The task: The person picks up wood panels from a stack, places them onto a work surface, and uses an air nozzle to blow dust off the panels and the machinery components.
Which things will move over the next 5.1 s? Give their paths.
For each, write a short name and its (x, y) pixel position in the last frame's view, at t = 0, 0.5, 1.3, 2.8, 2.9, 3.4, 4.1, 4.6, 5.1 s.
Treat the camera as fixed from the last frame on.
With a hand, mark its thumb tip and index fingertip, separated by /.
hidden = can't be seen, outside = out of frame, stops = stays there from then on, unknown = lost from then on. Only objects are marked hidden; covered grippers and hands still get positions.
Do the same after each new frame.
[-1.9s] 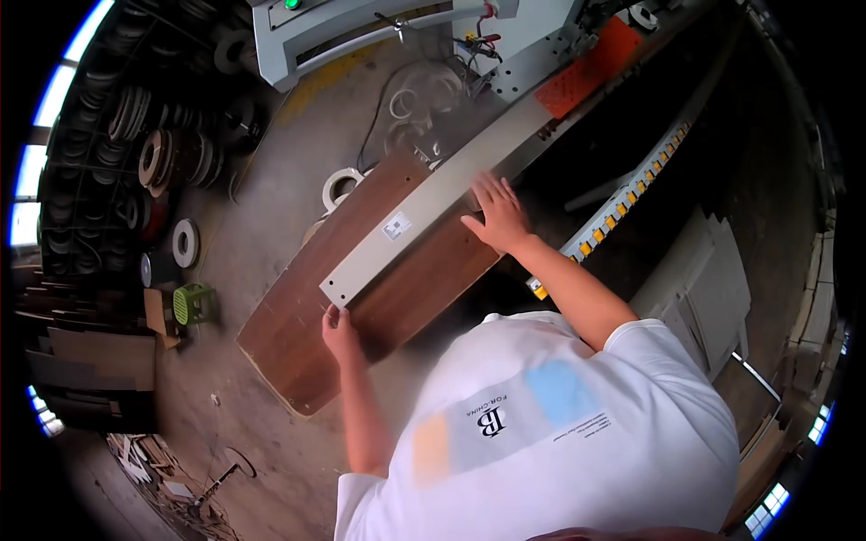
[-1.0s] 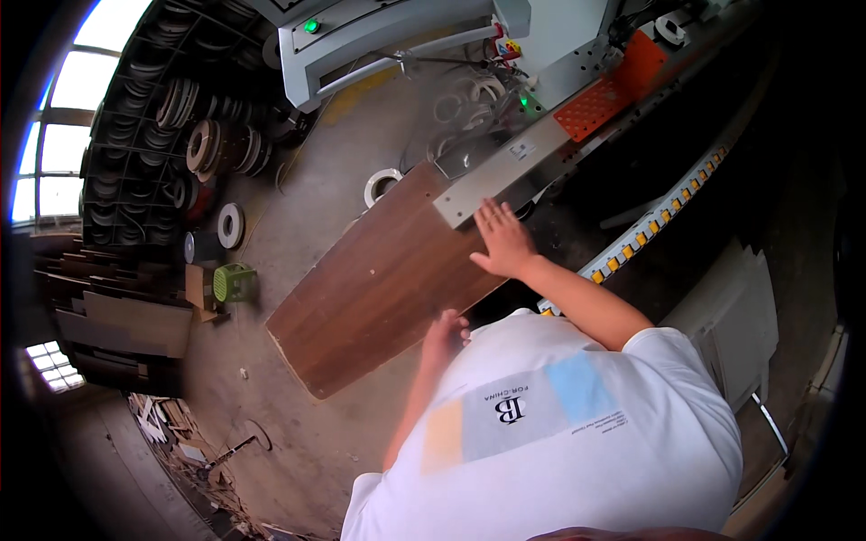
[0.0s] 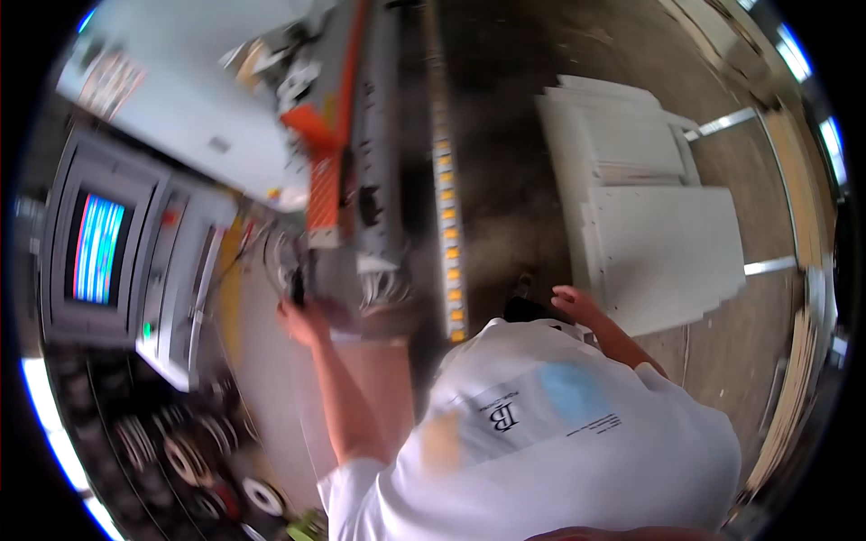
shorter grey panel strip: hidden hidden (604, 123) (564, 193) (544, 224) (439, 324) (389, 420) (280, 457) (366, 419)
long grey panel strip with label: hidden hidden (646, 109) (599, 160) (582, 179) (450, 253) (400, 315) (405, 326) (405, 326)
black-handled scraper knife: (298, 287) (297, 305) stops
left hand: (306, 298)/(285, 292) (531, 252)/(527, 241) (570, 134)/(563, 122) (564, 227)/(538, 193) (549, 263)/(523, 224) (463, 351)/(428, 331) (399, 446)/(372, 444) (302, 492)/(290, 465) (379, 438)/(376, 427)
right hand: (554, 302)/(555, 292) (621, 284)/(608, 280) (586, 335)/(579, 339) (629, 163)/(616, 169) (615, 162)/(606, 166) (482, 244)/(474, 250) (420, 360)/(428, 355) (393, 417)/(359, 407) (416, 370)/(396, 369)

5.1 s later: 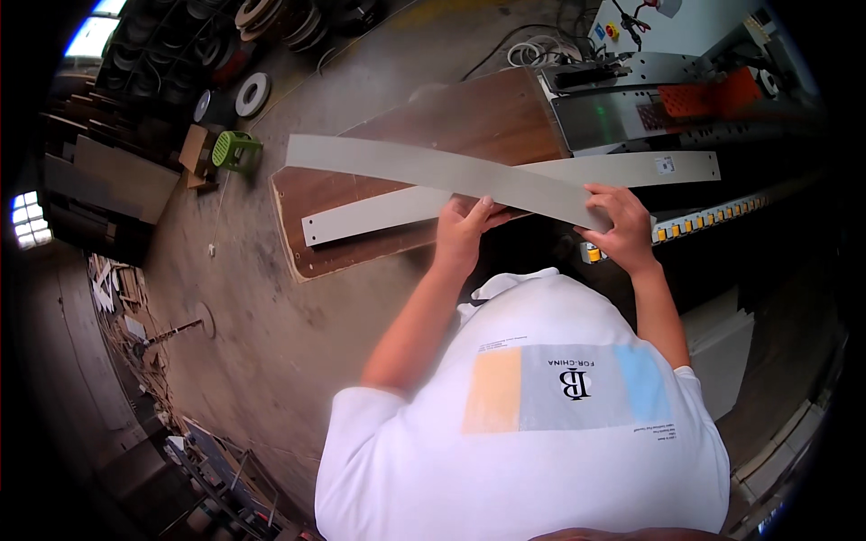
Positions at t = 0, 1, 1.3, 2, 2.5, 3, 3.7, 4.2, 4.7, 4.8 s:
shorter grey panel strip: (447, 169) (514, 198) (462, 199) (501, 174) (502, 172) (470, 181) (416, 190) (409, 194) (410, 206) (411, 207)
black-handled scraper knife: (585, 76) (583, 62) (514, 145) (323, 232) (337, 236) (422, 220) (472, 233) (496, 238) (501, 245) (473, 244)
left hand: (490, 196)/(492, 189) (590, 85)/(592, 71) (509, 142)/(512, 126) (323, 221)/(324, 220) (338, 219)/(340, 219) (426, 214)/(424, 217) (475, 233)/(472, 233) (498, 239)/(493, 244) (501, 246)/(497, 241) (475, 244)/(470, 241)
right hand: (586, 227)/(596, 207) (614, 214)/(622, 189) (605, 202)/(614, 171) (611, 181)/(615, 161) (611, 181)/(615, 160) (585, 198)/(592, 179) (542, 203)/(541, 205) stops

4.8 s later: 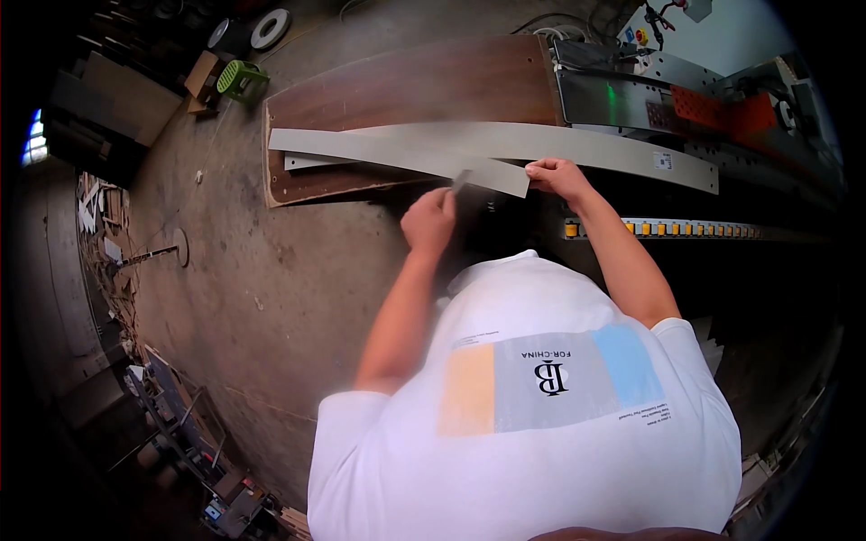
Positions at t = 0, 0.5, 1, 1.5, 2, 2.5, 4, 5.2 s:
shorter grey panel strip: (398, 153) (398, 154) (400, 154) (390, 149) (388, 149) (389, 147) (371, 183) (381, 189)
black-handled scraper knife: (449, 193) (469, 191) (502, 203) (447, 178) (472, 177) (511, 192) (320, 208) (274, 209)
left hand: (451, 194)/(447, 191) (476, 194)/(471, 197) (501, 208)/(497, 207) (447, 177)/(441, 192) (479, 176)/(472, 188) (514, 189)/(503, 202) (324, 208)/(327, 212) (273, 196)/(271, 191)
right hand: (528, 169)/(526, 170) (527, 167)/(523, 168) (526, 167)/(522, 168) (513, 158)/(518, 160) (514, 153)/(521, 153) (514, 152)/(521, 151) (486, 214)/(484, 180) (491, 199)/(490, 192)

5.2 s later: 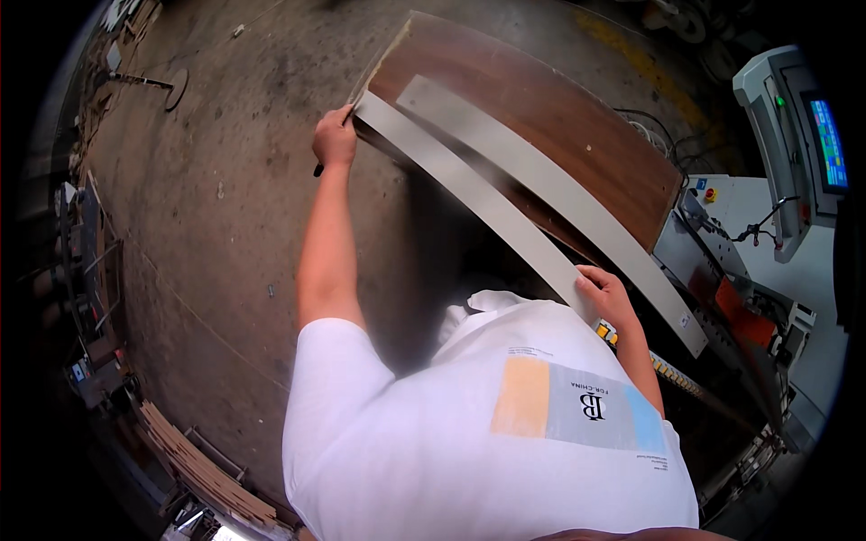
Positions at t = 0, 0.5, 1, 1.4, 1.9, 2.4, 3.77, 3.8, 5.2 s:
shorter grey panel strip: (480, 196) (485, 204) (483, 212) (487, 225) (488, 225) (583, 85) (674, 233) (674, 234) hidden
black-handled scraper knife: (341, 128) (418, 200) (530, 289) (523, 338) (497, 302) (513, 224) (604, 222) (603, 222) (447, 239)
left hand: (349, 114)/(350, 106) (432, 182)/(436, 172) (526, 294)/(535, 286) (553, 357)/(568, 350) (507, 280)/(516, 274) (533, 239)/(536, 201) (614, 240)/(608, 243) (611, 243)/(606, 247) (464, 247)/(460, 242)
right hand: (580, 281)/(576, 271) (573, 277)/(565, 270) (555, 271)/(544, 268) (556, 275)/(543, 270) (544, 307)/(544, 287) (615, 252)/(633, 205) (676, 261)/(702, 266) (678, 263)/(704, 268) (636, 225)/(634, 222)

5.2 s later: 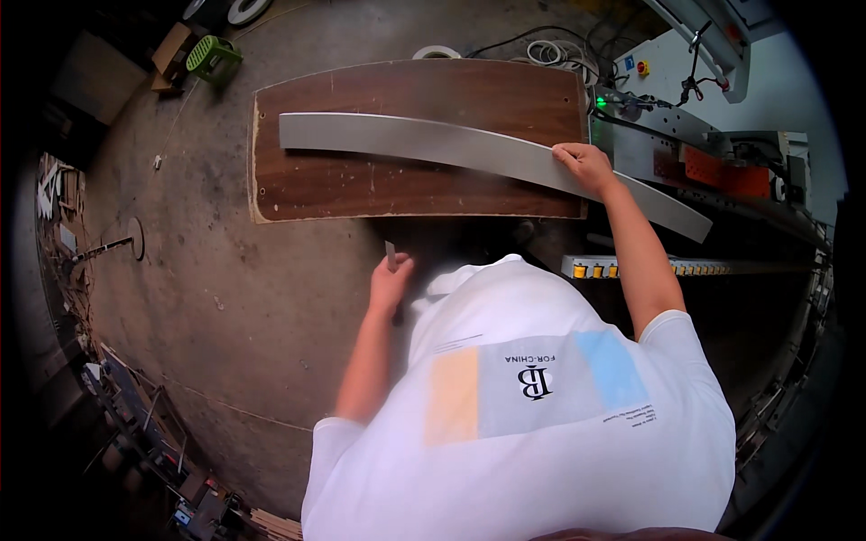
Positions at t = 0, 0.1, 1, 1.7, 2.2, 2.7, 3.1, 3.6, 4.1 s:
long grey panel strip with label: (501, 154) (499, 154) (742, 242) (487, 148) (466, 189) (459, 185) (465, 188) (455, 186) (385, 182)
black-handled scraper knife: (392, 262) (391, 264) (439, 214) (379, 278) (304, 241) (251, 200) (251, 197) (262, 200) (298, 205)
left hand: (410, 262)/(406, 258) (409, 264)/(406, 260) (467, 215)/(466, 206) (385, 266)/(390, 273) (305, 230)/(307, 232) (252, 183)/(254, 183) (255, 181)/(257, 183) (265, 182)/(267, 184) (302, 185)/(302, 187)

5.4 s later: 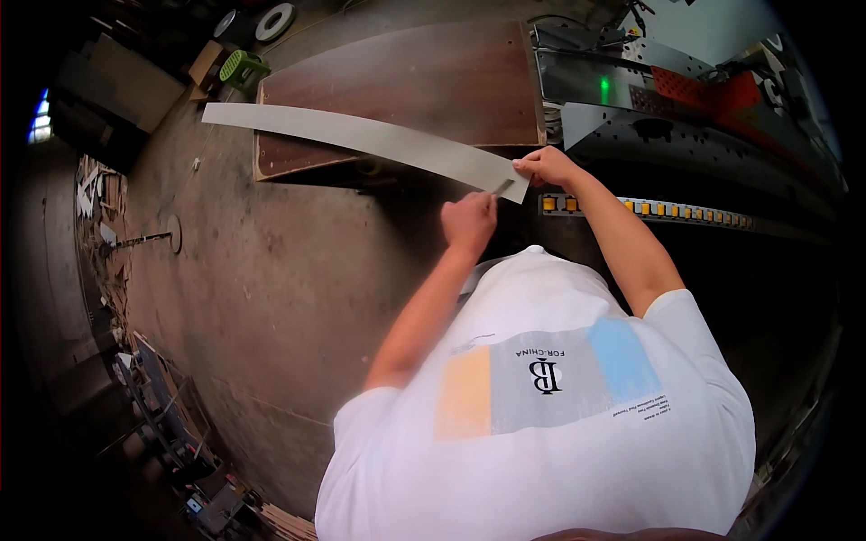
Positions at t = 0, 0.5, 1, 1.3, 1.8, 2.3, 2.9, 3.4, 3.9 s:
long grey panel strip with label: (372, 137) (358, 137) (405, 137) (436, 140) (446, 137) hidden (552, 112) (477, 91) (486, 76)
black-handled scraper knife: (490, 197) (405, 280) (408, 248) (397, 225) (340, 204) (415, 88) (333, 113) hidden hidden
left hand: (493, 198)/(488, 206) (416, 281)/(398, 287) (420, 257)/(414, 255) (409, 222)/(409, 221) (335, 171)/(336, 178) (444, 102)/(447, 52) (337, 139)/(337, 99) (324, 128)/(319, 94) (351, 110)/(343, 78)
right hand: (514, 163)/(518, 172) (498, 196)/(509, 158) (596, 209)/(595, 170) (543, 198)/(551, 146) (467, 166)/(468, 131) unknown

